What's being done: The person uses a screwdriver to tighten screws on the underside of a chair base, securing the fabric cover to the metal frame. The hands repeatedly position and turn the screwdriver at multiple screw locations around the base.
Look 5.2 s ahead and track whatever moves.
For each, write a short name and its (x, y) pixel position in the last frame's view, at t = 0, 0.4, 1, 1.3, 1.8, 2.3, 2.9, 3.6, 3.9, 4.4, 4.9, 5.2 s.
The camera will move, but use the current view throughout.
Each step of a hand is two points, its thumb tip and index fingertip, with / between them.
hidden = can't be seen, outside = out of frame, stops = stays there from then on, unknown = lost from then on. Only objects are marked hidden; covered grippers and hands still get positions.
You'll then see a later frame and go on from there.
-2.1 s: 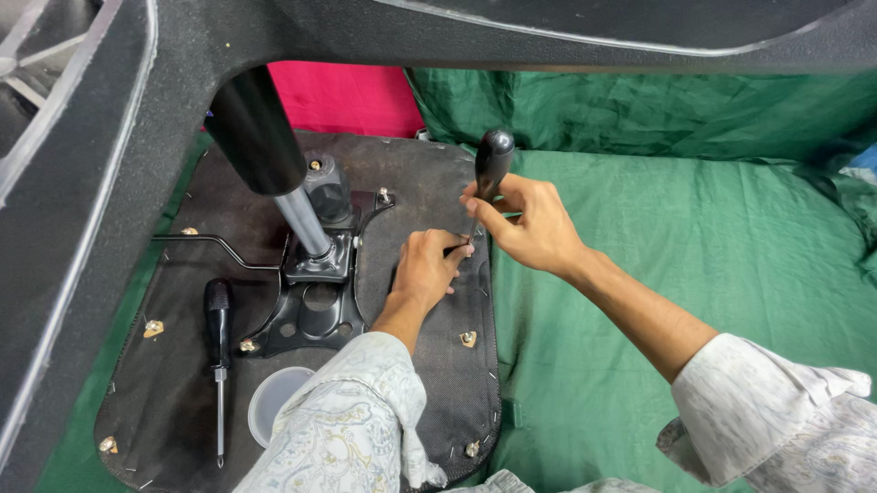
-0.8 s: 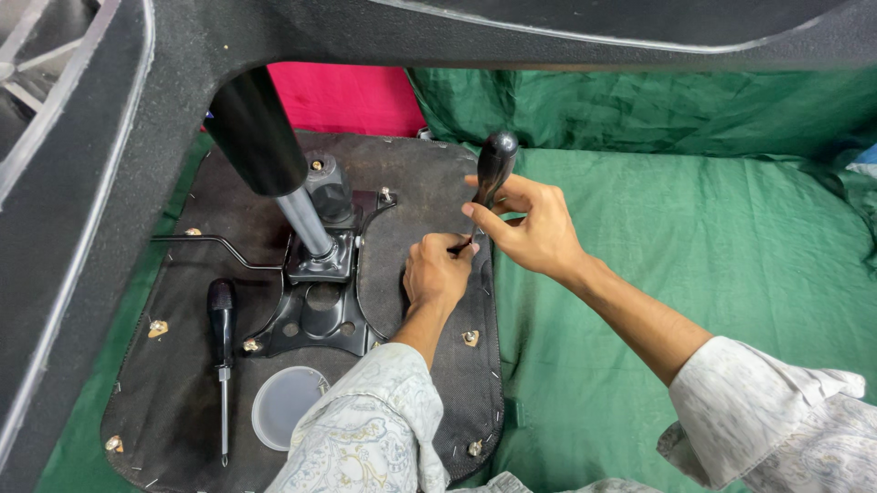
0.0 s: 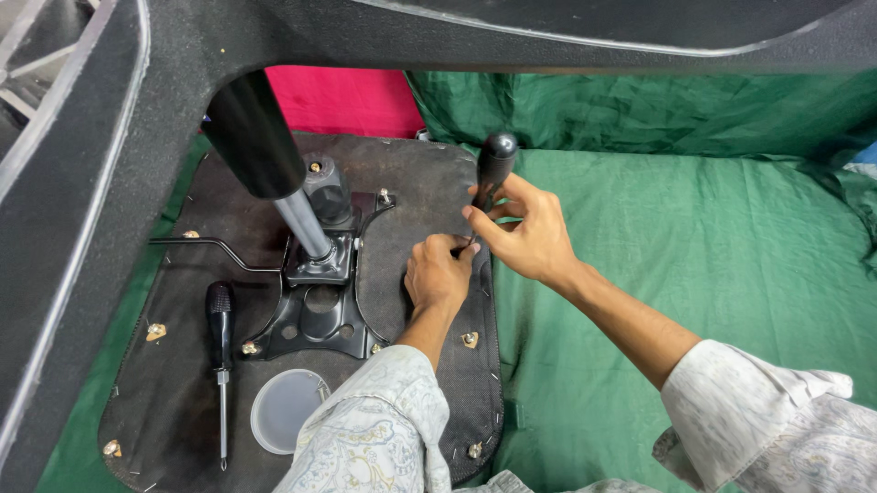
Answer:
black-handled flat screwdriver with ribbed grip: (486, 190) (477, 201) (488, 209) (503, 193) (490, 182) (484, 193) (479, 200) (470, 203) (482, 205) stops
right hand: (469, 214)/(476, 192) (461, 220)/(476, 204) (463, 221)/(472, 202) (471, 203)/(479, 194) (480, 203)/(476, 178) (465, 212)/(482, 199) (459, 218)/(466, 195) (448, 218)/(485, 214) (449, 216)/(478, 200) (469, 215)/(475, 199) (465, 215)/(481, 207) (456, 214)/(482, 207)

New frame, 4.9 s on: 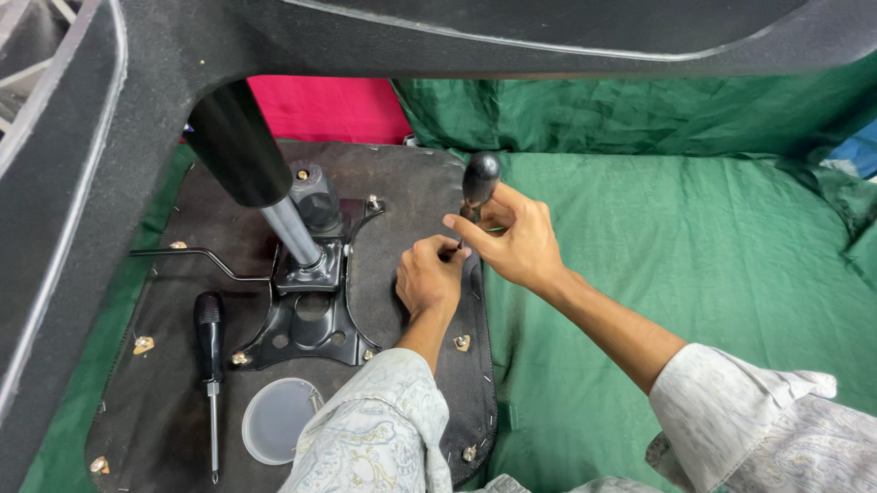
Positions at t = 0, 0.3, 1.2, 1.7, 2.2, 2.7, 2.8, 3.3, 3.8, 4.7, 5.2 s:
black-handled flat screwdriver with ribbed grip: (473, 205) (472, 211) (491, 203) (527, 195) (533, 166) (522, 142) (516, 139) (479, 213) (438, 338) (361, 371) (310, 393)
left hand: (467, 249)/(454, 246) (466, 252)/(457, 243) (469, 266)/(460, 253) (476, 264)/(467, 249) (483, 242)/(475, 233) (476, 218)/(469, 209) (472, 219)/(467, 208) (423, 257)/(415, 255) (384, 289)/(389, 271) (371, 325)/(375, 303) (292, 356)/(300, 335)
right hand: (453, 222)/(469, 214) (444, 221)/(470, 214) (458, 206)/(458, 175) (485, 176)/(477, 155) (484, 161)/(481, 141) (465, 147)/(464, 127) (462, 148)/(461, 126) (448, 224)/(456, 208) (452, 324)/(418, 306) (401, 355)/(403, 335) (291, 387)/(300, 366)

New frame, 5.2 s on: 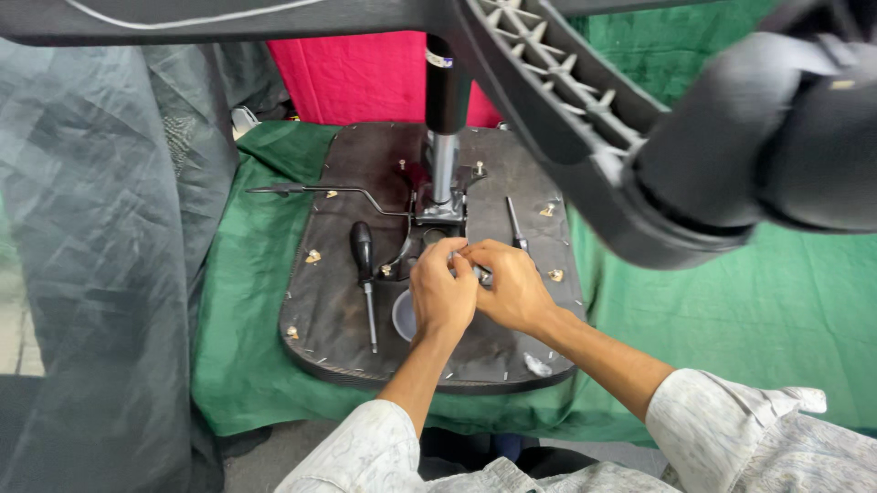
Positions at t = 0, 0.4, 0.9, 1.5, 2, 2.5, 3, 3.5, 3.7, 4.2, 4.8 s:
black-handled Phillips screwdriver: (366, 283) (366, 283) (385, 274) (383, 258) (439, 257) (529, 254) (566, 243) (581, 229) (588, 221) (615, 194) (614, 173)
left hand: (458, 255)/(461, 241) (397, 274)/(375, 260) (398, 284)/(378, 274) (382, 266)/(382, 281) (429, 276)/(430, 277) (516, 277)/(498, 291) (560, 265)/(545, 257) (561, 269)/(547, 255) (574, 265)/(560, 245) (573, 262)/(540, 230) (569, 251)/(545, 219)
right hand: (462, 276)/(463, 264) (423, 297)/(414, 280) (397, 306)/(380, 284) (398, 265)/(407, 265) (425, 250)/(440, 279) (548, 212)/(544, 239) (568, 223)/(557, 228) (556, 253)/(550, 245) (579, 242)/(573, 232) (578, 213)/(589, 183) (580, 191)/(593, 160)

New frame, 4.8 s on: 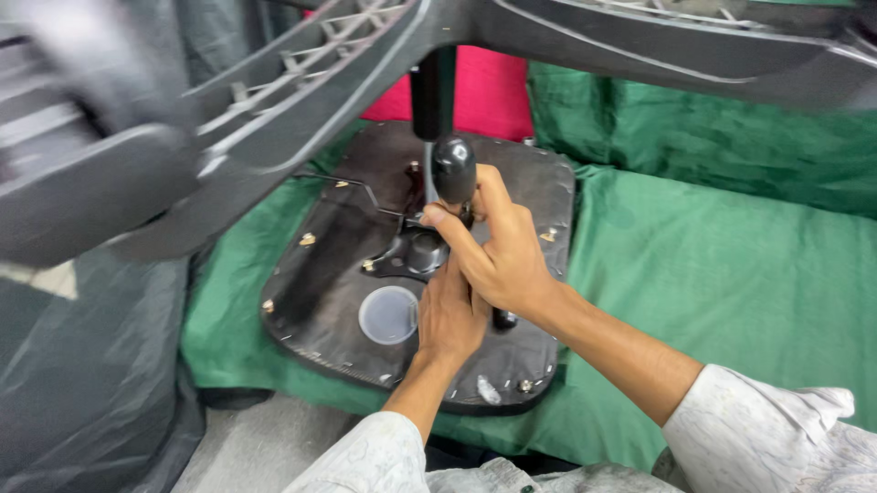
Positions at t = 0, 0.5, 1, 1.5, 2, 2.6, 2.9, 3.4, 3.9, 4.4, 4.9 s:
black-handled Phillips screwdriver: (456, 200) (609, 102) (585, 122) (547, 137) (524, 121) (511, 110) (509, 104) (513, 99) (508, 96) (497, 93) (501, 93)
left hand: (483, 276)/(467, 242) (552, 221)/(551, 220) (507, 219)/(501, 211) (513, 220)/(499, 205) (520, 200)/(497, 180) (496, 177)/(503, 189) (502, 190)/(496, 183) (500, 171)/(498, 172) (508, 183)/(490, 172) (509, 177)/(499, 170) (514, 172)/(493, 162)
right hand: (432, 213)/(450, 186) (549, 161)/(567, 139) (533, 187)/(543, 164) (529, 183)/(540, 166) (532, 161)/(552, 146) (517, 147)/(538, 127) (513, 141)/(539, 122) (510, 134)/(515, 129) (507, 124)/(512, 118) (486, 122)/(518, 122) (496, 127)/(510, 131)

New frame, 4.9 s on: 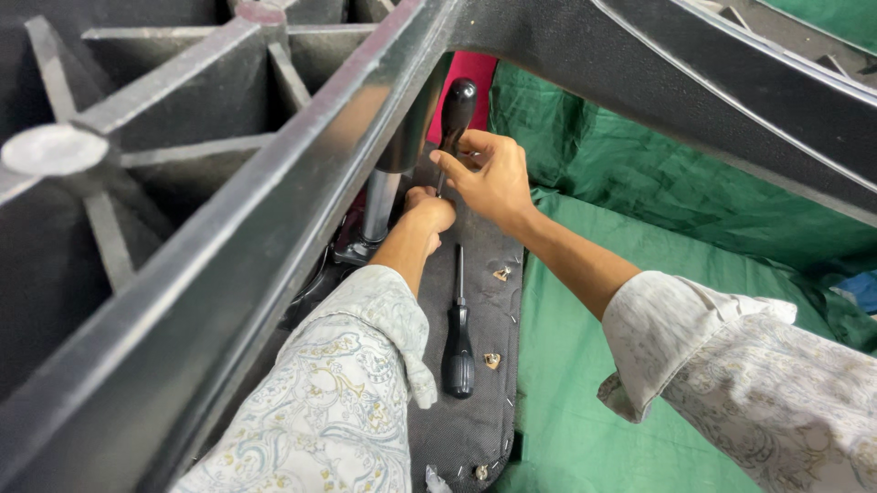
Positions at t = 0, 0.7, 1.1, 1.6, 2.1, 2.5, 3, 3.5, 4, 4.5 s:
black-handled flat screwdriver with ribbed grip: (459, 322) (459, 322) (459, 322) (459, 322) (459, 322) (460, 345) (501, 316) (561, 286) (584, 288) (596, 268)
black-handled Phillips screwdriver: (449, 141) (511, 187) (490, 299) (473, 309) (468, 305) (459, 272) stops
left hand: (455, 203)/(432, 188) (466, 246)/(457, 221) (477, 298)/(455, 285) (463, 306)/(443, 294) (466, 315)/(439, 300) (468, 300)/(441, 308) (482, 280)/(404, 265) (479, 265)/(490, 280) (505, 286)/(499, 283) (511, 285)/(506, 265)
right hand: (437, 159)/(452, 163) (496, 183)/(502, 204) (478, 293)/(491, 311) (465, 317)/(481, 302) (473, 324)/(477, 303) (472, 320)/(475, 311) (501, 323)/(494, 319) (588, 286)/(598, 276) (612, 276)/(617, 283) (613, 257)/(635, 256)

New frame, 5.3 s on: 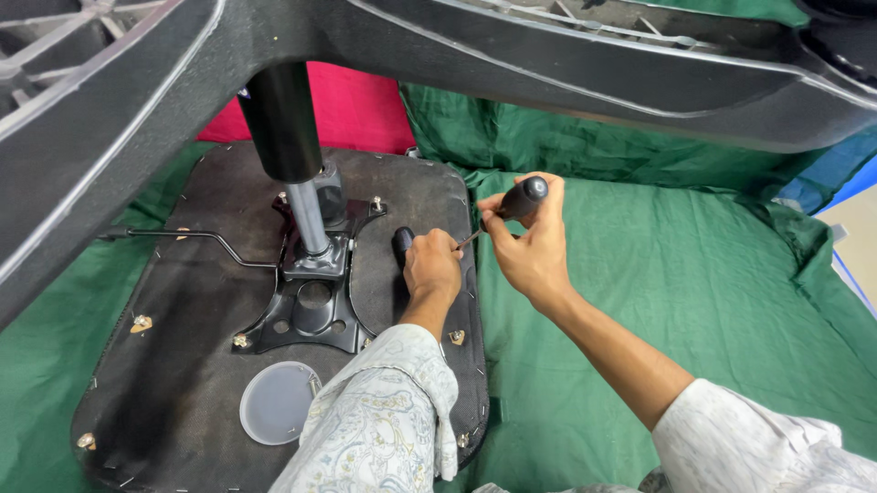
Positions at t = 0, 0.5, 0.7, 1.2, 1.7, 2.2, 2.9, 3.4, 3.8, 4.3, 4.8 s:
black-handled flat screwdriver with ribbed grip: (504, 211) (485, 188) (488, 189) (473, 183) (485, 189) (483, 188) (483, 193) (485, 188) (489, 191) (484, 193) (476, 200)
right hand: (489, 212)/(520, 186) (469, 192)/(491, 162) (471, 192)/(495, 166) (470, 200)/(473, 186) (463, 202)/(487, 192) (467, 205)/(467, 191) (459, 205)/(471, 185) (471, 206)/(473, 200) (460, 205)/(483, 201) (468, 211)/(463, 193) (444, 210)/(478, 214)

